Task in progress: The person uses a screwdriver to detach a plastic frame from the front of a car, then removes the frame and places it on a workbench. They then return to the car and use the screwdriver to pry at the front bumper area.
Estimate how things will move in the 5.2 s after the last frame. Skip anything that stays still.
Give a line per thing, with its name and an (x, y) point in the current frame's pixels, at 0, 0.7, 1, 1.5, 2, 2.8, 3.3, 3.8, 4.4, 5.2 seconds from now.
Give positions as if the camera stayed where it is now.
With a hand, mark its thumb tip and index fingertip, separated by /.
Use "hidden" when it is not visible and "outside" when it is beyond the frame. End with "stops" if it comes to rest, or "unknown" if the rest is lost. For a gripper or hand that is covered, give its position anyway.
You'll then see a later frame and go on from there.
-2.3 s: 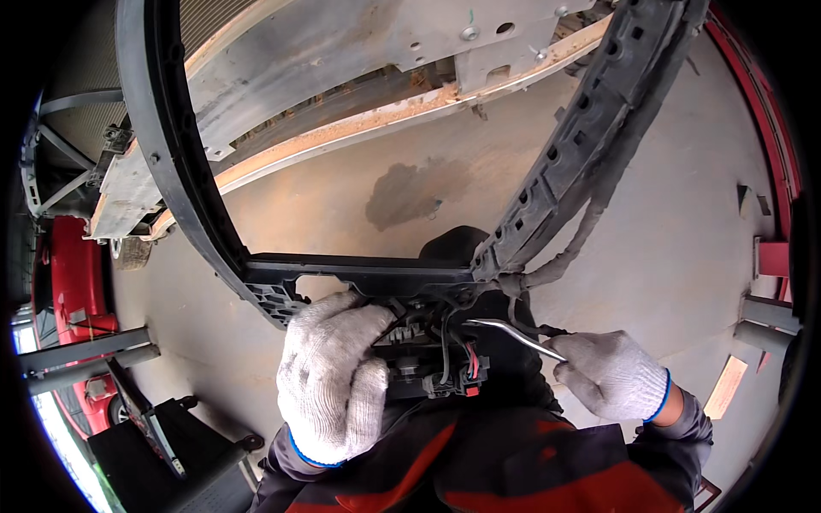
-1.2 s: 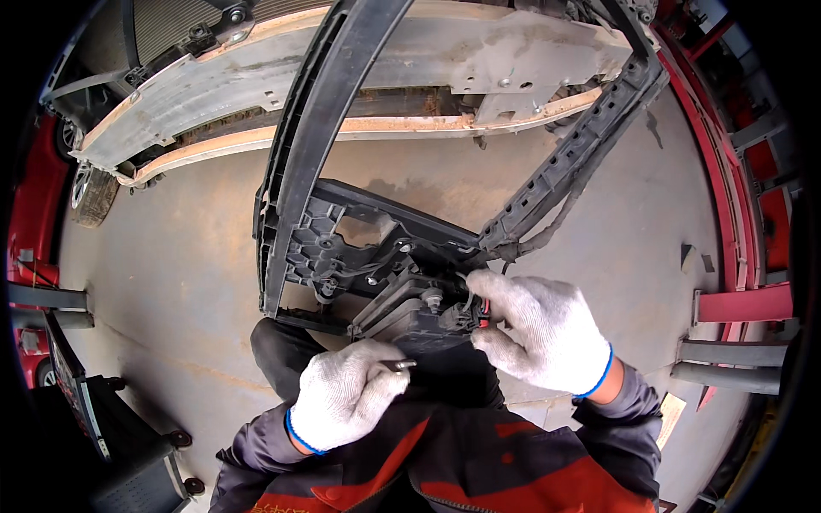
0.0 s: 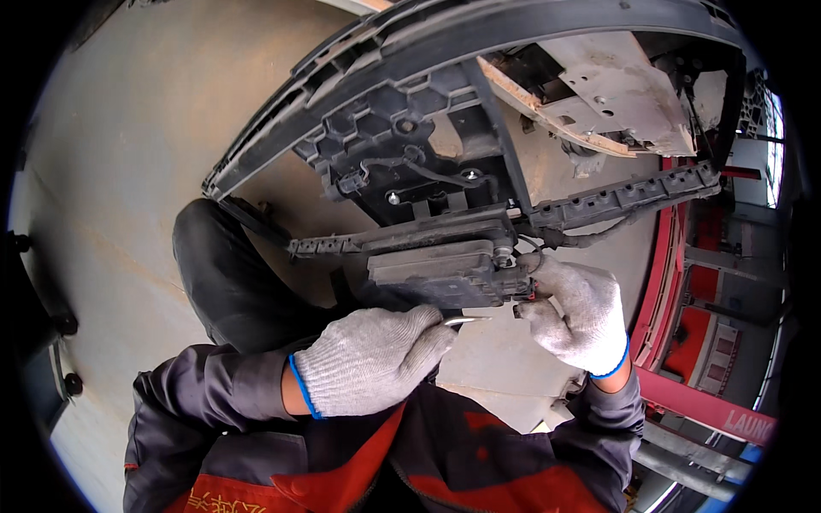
black plastic grille frame: (475, 154) (485, 160) (483, 147) (472, 138) (464, 132) (457, 137) (460, 131) (456, 140) (450, 135) (459, 126)
forked pry tool with orange handle: (430, 326) (451, 316) (451, 311) (451, 311) (422, 254) (398, 303) (445, 308) (450, 316) (452, 330) (386, 293)
black wiring connector with red tab: (516, 283) (516, 276) (514, 277) (510, 275) (514, 267) (497, 273) (509, 265) (497, 273) (481, 273) (507, 256)
left hand: (445, 354)/(433, 340) (448, 368)/(450, 341) (437, 372)/(447, 327) (455, 342)/(436, 320) (490, 246)/(464, 203) (429, 296)/(396, 275) (453, 319)/(425, 329) (473, 312)/(464, 353) (461, 337)/(452, 377) (465, 280)/(464, 206)
right hand: (534, 300)/(524, 261) (531, 297)/(539, 244) (526, 297)/(522, 263) (526, 300)/(542, 268) (528, 286)/(531, 261) (492, 306)/(497, 257) (496, 302)/(518, 269) (491, 310)/(490, 269) (487, 315)/(492, 264) (495, 292)/(492, 252)

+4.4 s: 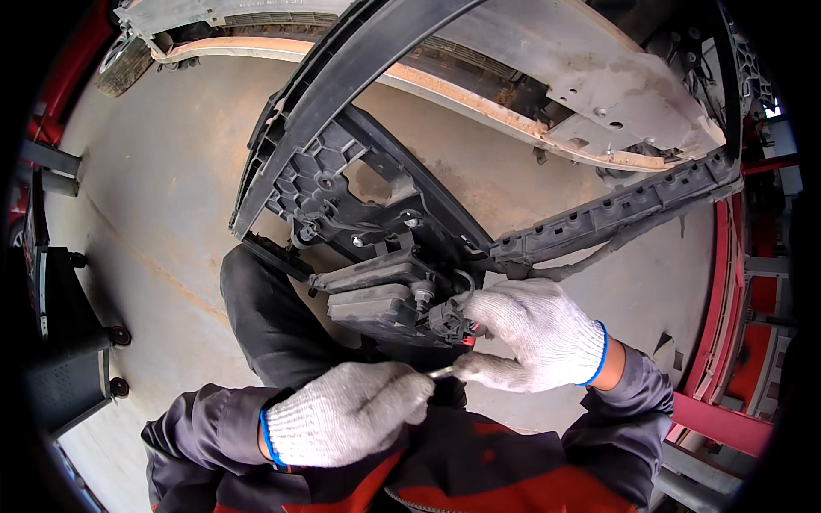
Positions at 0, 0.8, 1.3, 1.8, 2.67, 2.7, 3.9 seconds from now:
black plastic grille frame: (404, 186) (414, 175) (412, 178) (427, 204) (459, 230) (460, 232) (453, 214)
forked pry tool with orange handle: (417, 378) (360, 338) (355, 343) (286, 374) (447, 360) (447, 359) (443, 344)
black wiring connector with red tab: (459, 323) (490, 304) (517, 294) (457, 316) (423, 297) (420, 293) (388, 335)
left hand: (421, 387)/(416, 424) (436, 330)/(424, 257) (418, 337)/(431, 290) (350, 346)/(366, 323) (438, 303)/(454, 269) (434, 292)/(450, 269) (429, 338)/(438, 331)
right hand: (462, 367)/(466, 314) (478, 343)/(471, 301) (522, 316)/(500, 280) (501, 392)/(513, 325) (462, 403)/(459, 386) (459, 401)/(455, 383) (460, 381)/(452, 366)

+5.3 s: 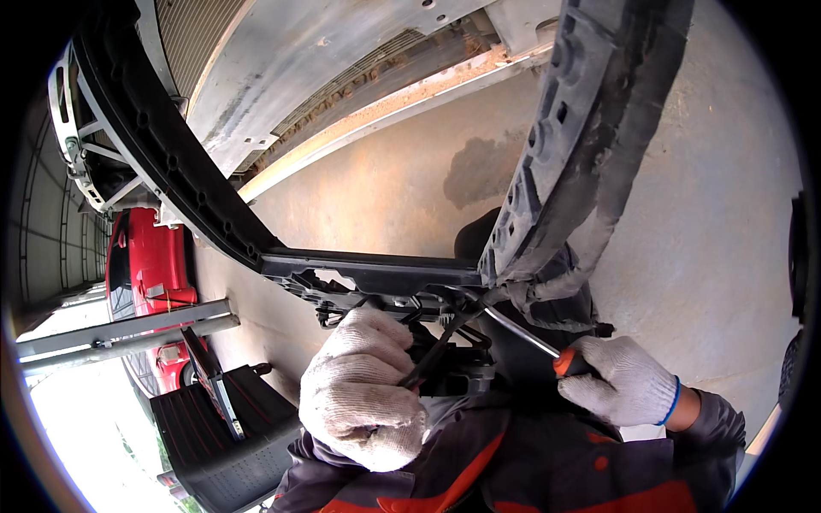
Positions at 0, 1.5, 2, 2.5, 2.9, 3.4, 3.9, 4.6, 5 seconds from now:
black plastic grille frame: (404, 272) (398, 274) (398, 272) (397, 272) (395, 266) (402, 265) (395, 269) (524, 222) (486, 221)
forked pry tool with orange handle: (545, 349) (562, 331) (561, 316) (549, 346) (563, 327) (566, 310) (559, 339) (623, 333) (589, 347)
black wiring connector with red tab: (378, 417) (401, 414) (389, 412) (387, 415) (405, 415) (402, 409) (390, 410) (423, 413) (423, 413)
left hand: (432, 413)/(419, 408) (444, 433)/(430, 418) (438, 426)/(420, 414) (434, 427)/(417, 413) (443, 426)/(434, 415) (444, 428)/(430, 409) (435, 427)/(423, 411) (483, 283)/(499, 222) (471, 309)/(494, 267)
right hand: (562, 391)/(573, 369) (569, 366)/(603, 346) (568, 344)/(595, 321) (555, 391)/(577, 372) (570, 361)/(602, 343) (572, 336)/(599, 309) (565, 377)/(578, 367) (621, 372)/(630, 363) (590, 387)/(605, 359)

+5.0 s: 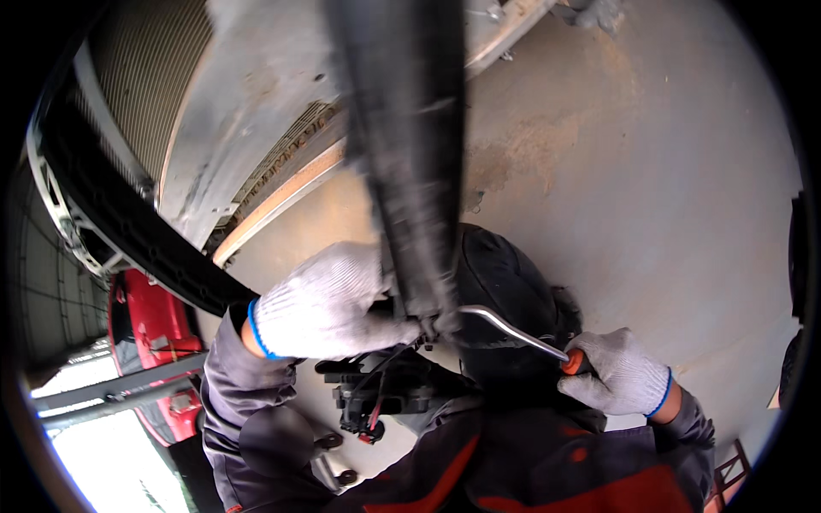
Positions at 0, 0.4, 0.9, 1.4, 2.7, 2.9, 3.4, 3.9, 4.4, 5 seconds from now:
black plastic grille frame: (417, 256) (346, 295) (314, 320) (306, 317) (465, 239) (466, 225) (457, 225) (457, 164) (408, 140) (411, 120)
forked pry tool with orange handle: (552, 351) (524, 366) (514, 392) (496, 406) (548, 333) (553, 312) (553, 319) (572, 343) (604, 325) (626, 296)
left hand: (414, 337)/(427, 298) (437, 310)/(417, 297) (412, 313)/(406, 296) (402, 328)/(393, 310) (442, 327)/(422, 257) (443, 324)/(419, 254) (436, 366)/(407, 262) (525, 320)/(434, 310) (460, 298)/(419, 312) (460, 297)/(421, 303)
right hand: (557, 390)/(572, 360) (551, 393)/(561, 367) (547, 416)/(551, 390) (520, 437)/(528, 403) (551, 370)/(554, 354) (553, 335)/(557, 325) (553, 341)/(555, 325) (578, 379)/(581, 365) (615, 393)/(615, 386) (644, 374)/(646, 360)

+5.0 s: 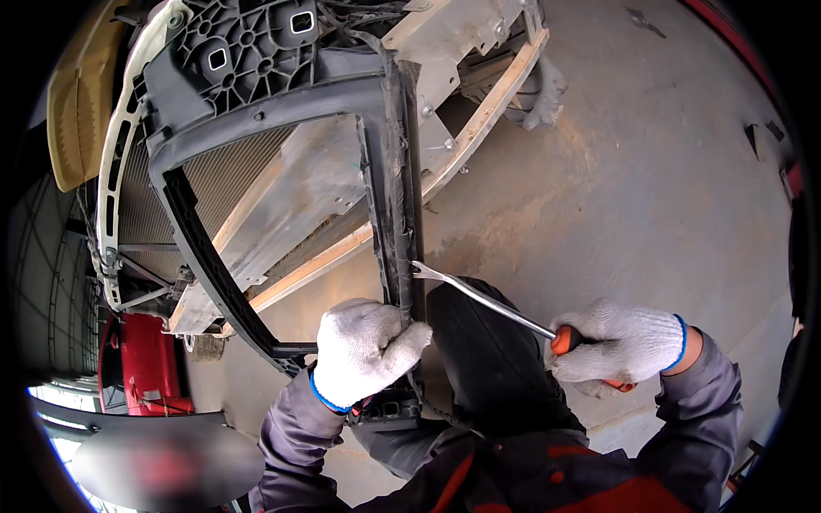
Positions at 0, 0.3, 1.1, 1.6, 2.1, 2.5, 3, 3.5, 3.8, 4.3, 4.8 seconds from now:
black plastic grille frame: (391, 231) (412, 226) (419, 223) (420, 219) (415, 225) (424, 223) (430, 215) (410, 214) (399, 216) (382, 228) (393, 209)
forked pry tool with orange handle: (532, 326) (540, 332) (552, 275) (552, 252) (564, 273) (567, 268) (561, 239) (524, 250) (519, 247) (538, 286) (538, 274)
left hand: (422, 336)/(398, 341) (432, 335)/(404, 342) (451, 328)/(431, 322) (453, 315)/(430, 320) (440, 325)/(410, 334) (452, 330)/(432, 327) (464, 319)/(444, 317) (449, 320)/(427, 322) (446, 329)/(416, 331) (409, 299)/(381, 325) (420, 296)/(391, 318)
right hand: (553, 373)/(563, 370) (557, 377)/(558, 382) (563, 292)/(582, 315) (555, 272)/(571, 274) (575, 294)/(598, 314) (575, 282)/(601, 307) (572, 249)/(586, 252) (521, 261)/(546, 279) (517, 264)/(537, 273) (557, 309)/(580, 310) (555, 294)/(587, 284)

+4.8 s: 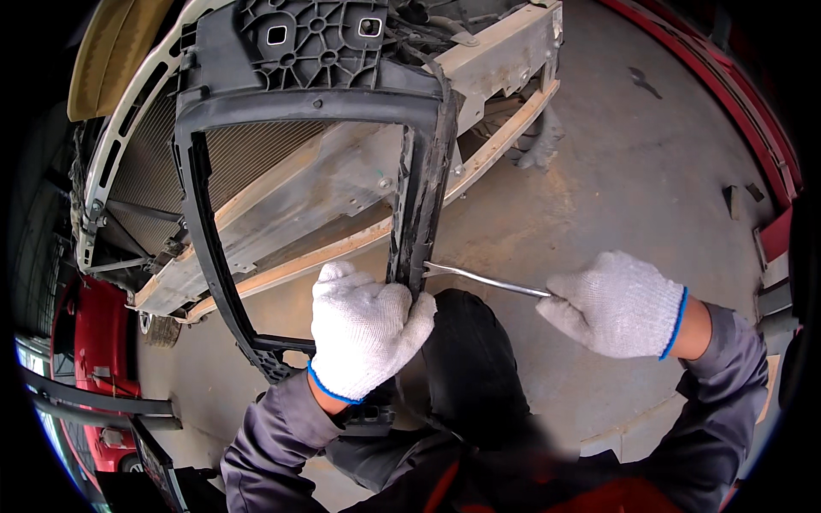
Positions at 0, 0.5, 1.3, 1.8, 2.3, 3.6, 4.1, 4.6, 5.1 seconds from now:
black plastic grille frame: (413, 218) (432, 221) (428, 220) (433, 191) (432, 151) (435, 131) (437, 128) (447, 138) (428, 144)
forked pry tool with orange handle: (532, 292) (544, 240) (532, 225) (573, 194) (573, 191) (572, 202) (565, 166) (580, 157) (501, 170)
left hand: (425, 301)/(396, 319) (437, 298)/(414, 316) (418, 316)/(386, 332) (430, 301)/(404, 287) (450, 245)/(420, 243) (482, 207)/(452, 223) (488, 201)/(461, 217) (504, 219)/(474, 226) (452, 230)/(423, 242)
right hand: (547, 309)/(571, 305) (553, 258)/(578, 235) (534, 239)/(563, 210) (580, 213)/(602, 235) (591, 211)/(624, 238) (576, 220)/(606, 266) (563, 182)/(592, 190) (579, 168)/(609, 166) (496, 183)/(513, 186)

